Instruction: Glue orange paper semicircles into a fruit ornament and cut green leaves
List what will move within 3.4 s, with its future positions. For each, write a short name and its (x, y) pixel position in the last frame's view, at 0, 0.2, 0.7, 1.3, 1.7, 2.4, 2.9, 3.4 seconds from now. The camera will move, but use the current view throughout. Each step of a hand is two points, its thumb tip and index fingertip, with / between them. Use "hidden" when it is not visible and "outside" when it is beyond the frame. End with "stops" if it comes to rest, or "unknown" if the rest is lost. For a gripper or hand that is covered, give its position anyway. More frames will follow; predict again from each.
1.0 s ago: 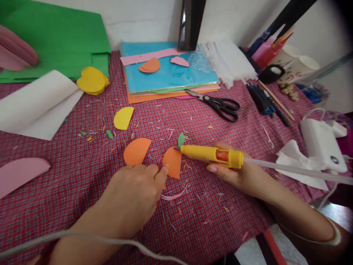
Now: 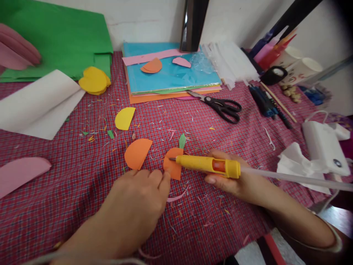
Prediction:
yellow hot glue gun: (210, 165) (211, 163) (206, 167) (209, 174) (212, 175) (215, 175) (216, 171) (217, 174)
left hand: (153, 190)/(169, 178) (159, 197)/(174, 183) (157, 194)/(171, 184) (157, 194)/(171, 185) (152, 179)/(164, 168) (152, 179)/(162, 172) stops
right hand: (203, 178)/(211, 175) (203, 175)/(211, 172) (199, 178)/(209, 174) (204, 189)/(210, 179) (208, 190)/(214, 181) (210, 191)/(215, 181) (210, 183)/(214, 176) (212, 183)/(221, 177)

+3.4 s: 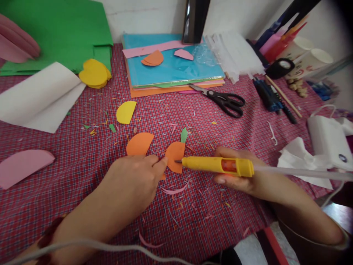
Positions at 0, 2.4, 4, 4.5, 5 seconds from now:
yellow hot glue gun: (219, 166) (277, 135) stops
folded orange paper semicircle: (163, 177) (190, 173) (181, 167) (173, 158) (175, 158)
left hand: (155, 173)/(163, 166) (170, 176)/(178, 169) (166, 183)/(180, 180) (162, 168)/(173, 167) (157, 180)/(171, 171)
right hand: (214, 176)/(223, 170) (193, 176)/(204, 183) (202, 153)/(205, 164) stops

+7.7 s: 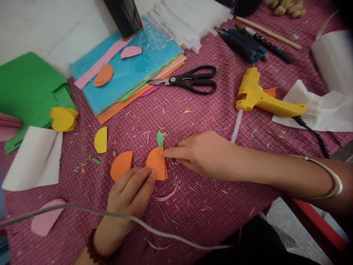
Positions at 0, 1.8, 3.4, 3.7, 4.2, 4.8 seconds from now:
yellow hot glue gun: (259, 97) (259, 97) (314, 59) (217, 150) (277, 164) (198, 152)
folded orange paper semicircle: (122, 166) (122, 166) (127, 172) (128, 170) (127, 170) (98, 169)
left hand: (148, 181)/(158, 176) (145, 183)/(155, 177) (120, 188)/(126, 168) (128, 187)/(126, 168) (124, 176)/(129, 174) (91, 190)/(95, 170)
right hand: (175, 157)/(163, 155) (175, 170)/(162, 171) (301, 77)/(287, 62) (213, 159)/(207, 162) (278, 184)/(246, 177) (194, 177)/(186, 163)

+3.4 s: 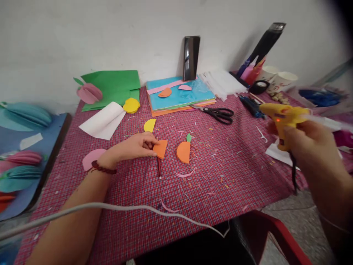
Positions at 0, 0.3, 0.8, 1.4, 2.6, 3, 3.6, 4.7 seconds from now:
yellow hot glue gun: (285, 120) (231, 145) (260, 154) (219, 141) hidden (215, 147) (216, 144) (216, 142)
folded orange paper semicircle: (161, 149) (160, 149) (161, 148) (160, 133) hidden hidden hidden hidden
left hand: (157, 155)/(160, 147) (159, 158)/(159, 147) (161, 149)/(162, 151) (152, 141)/(162, 131) (170, 170)/(181, 165) stops
right hand: (278, 125)/(274, 119) (229, 147)/(223, 154) (262, 162)/(246, 163) (216, 153)/(207, 152) unknown

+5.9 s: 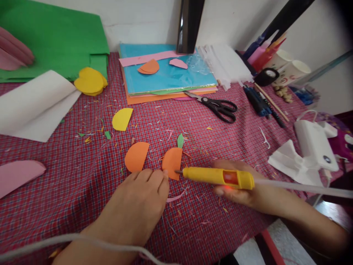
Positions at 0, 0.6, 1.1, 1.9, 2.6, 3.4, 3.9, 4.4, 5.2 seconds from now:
yellow hot glue gun: (220, 177) (223, 184) (207, 173) (211, 159) (213, 160) (253, 146) (257, 150) stops
folded orange paper semicircle: hidden hidden hidden hidden hidden (172, 168) (174, 174) (168, 187) (168, 166)
left hand: (152, 189)/(165, 183) (153, 190)/(163, 185) (154, 193)/(164, 186) (152, 193)/(163, 187) (152, 193)/(163, 187) (148, 168)/(160, 168) (150, 184)/(165, 181) (140, 202)/(162, 199) (147, 177)/(166, 171)
right hand: (211, 189)/(219, 186) (212, 195)/(224, 192) (198, 181)/(211, 180) (201, 171)/(209, 172) (203, 172)/(213, 174) (252, 154)/(253, 141) (207, 180)/(189, 175) (207, 140)/(213, 152) (190, 165)/(187, 168)

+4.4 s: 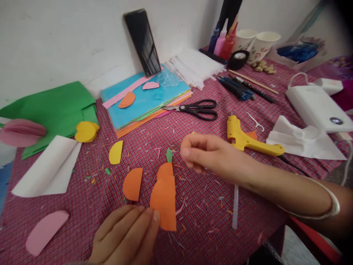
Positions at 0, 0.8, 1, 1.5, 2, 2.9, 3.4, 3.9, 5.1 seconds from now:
folded orange paper semicircle: (164, 205) (162, 184) (164, 182) (164, 179) stops
left hand: (141, 227)/(159, 219) (145, 201)/(159, 191) (145, 201)/(161, 188) (149, 196)/(161, 187) (151, 195)/(164, 187) (152, 193)/(163, 188) (153, 193)/(164, 187) (156, 195)/(167, 186) (159, 194)/(167, 190)
right hand: (177, 156)/(186, 165) (181, 177)/(181, 180) (181, 176)/(181, 179) (180, 176)/(179, 179) (180, 176)/(178, 178) (181, 170)/(166, 168) (180, 171)/(168, 169) (180, 170)/(172, 172) (182, 184)/(171, 182)

